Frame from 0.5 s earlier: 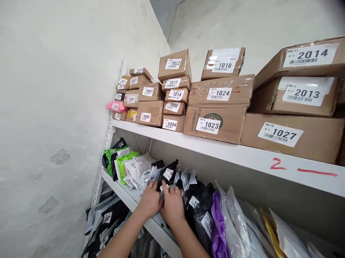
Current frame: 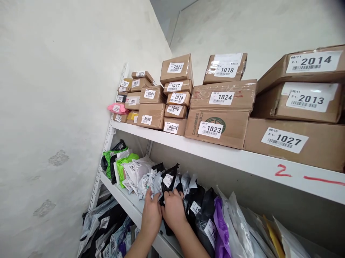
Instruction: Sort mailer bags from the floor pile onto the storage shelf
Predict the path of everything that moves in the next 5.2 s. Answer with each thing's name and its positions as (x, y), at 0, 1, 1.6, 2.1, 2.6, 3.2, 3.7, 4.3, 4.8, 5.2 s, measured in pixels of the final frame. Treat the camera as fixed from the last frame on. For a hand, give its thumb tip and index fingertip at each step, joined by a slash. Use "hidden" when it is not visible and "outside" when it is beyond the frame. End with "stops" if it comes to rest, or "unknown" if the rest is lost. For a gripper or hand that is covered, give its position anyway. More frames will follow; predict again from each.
light blue-gray mailer bag: (151, 183) (150, 181) (154, 184) (157, 189) (158, 190) (159, 193) (164, 188) stops
left hand: (155, 202)/(159, 194) (153, 183)/(155, 176) (159, 182)/(157, 182) (152, 184)/(152, 186) (154, 182)/(152, 187) (147, 200)/(141, 189) (135, 175)/(137, 173) (137, 177)/(135, 180) (134, 179)/(134, 181) (130, 174)/(127, 172)
right hand: (162, 203)/(163, 198) (164, 208)/(161, 200) (165, 208)/(161, 200) (164, 208)/(161, 202) (164, 208)/(161, 201) (163, 208)/(160, 203) (162, 206)/(159, 200) (162, 202)/(158, 201) (160, 201)/(156, 199) (158, 201)/(155, 198)

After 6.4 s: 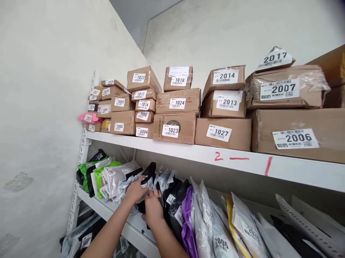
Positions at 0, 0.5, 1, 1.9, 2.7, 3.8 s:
black mailer bag with white label: (148, 182) (145, 189) (143, 188) (147, 182) (149, 183) (147, 188)
light blue-gray mailer bag: (127, 188) (127, 188) (126, 198) (129, 186) (136, 183) (154, 184)
left hand: (146, 187)/(144, 176) (146, 189)/(144, 182) (127, 183)/(124, 175) (136, 180)/(139, 181) (137, 186)/(137, 188) (147, 195)/(146, 182)
right hand: (142, 216)/(146, 196) (147, 224)/(149, 199) (137, 203)/(147, 193) (137, 199)/(148, 190) (141, 197)/(144, 181) (138, 234)/(148, 199)

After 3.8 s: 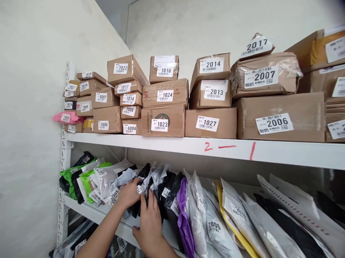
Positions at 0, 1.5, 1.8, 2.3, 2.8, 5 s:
black mailer bag with white label: (140, 186) (139, 203) (139, 203) (139, 203) (139, 203) hidden
light blue-gray mailer bag: (146, 182) (146, 175) (147, 174) (147, 175) (148, 175) hidden
left hand: (141, 193)/(139, 180) (146, 179)/(148, 173) (143, 176)/(144, 183) (147, 179)/(144, 186) (144, 179)/(139, 188) outside
right hand: (134, 232)/(142, 196) (142, 214)/(146, 190) (143, 222)/(148, 189) (146, 222)/(144, 193) (145, 220)/(149, 189) outside/(227, 253)

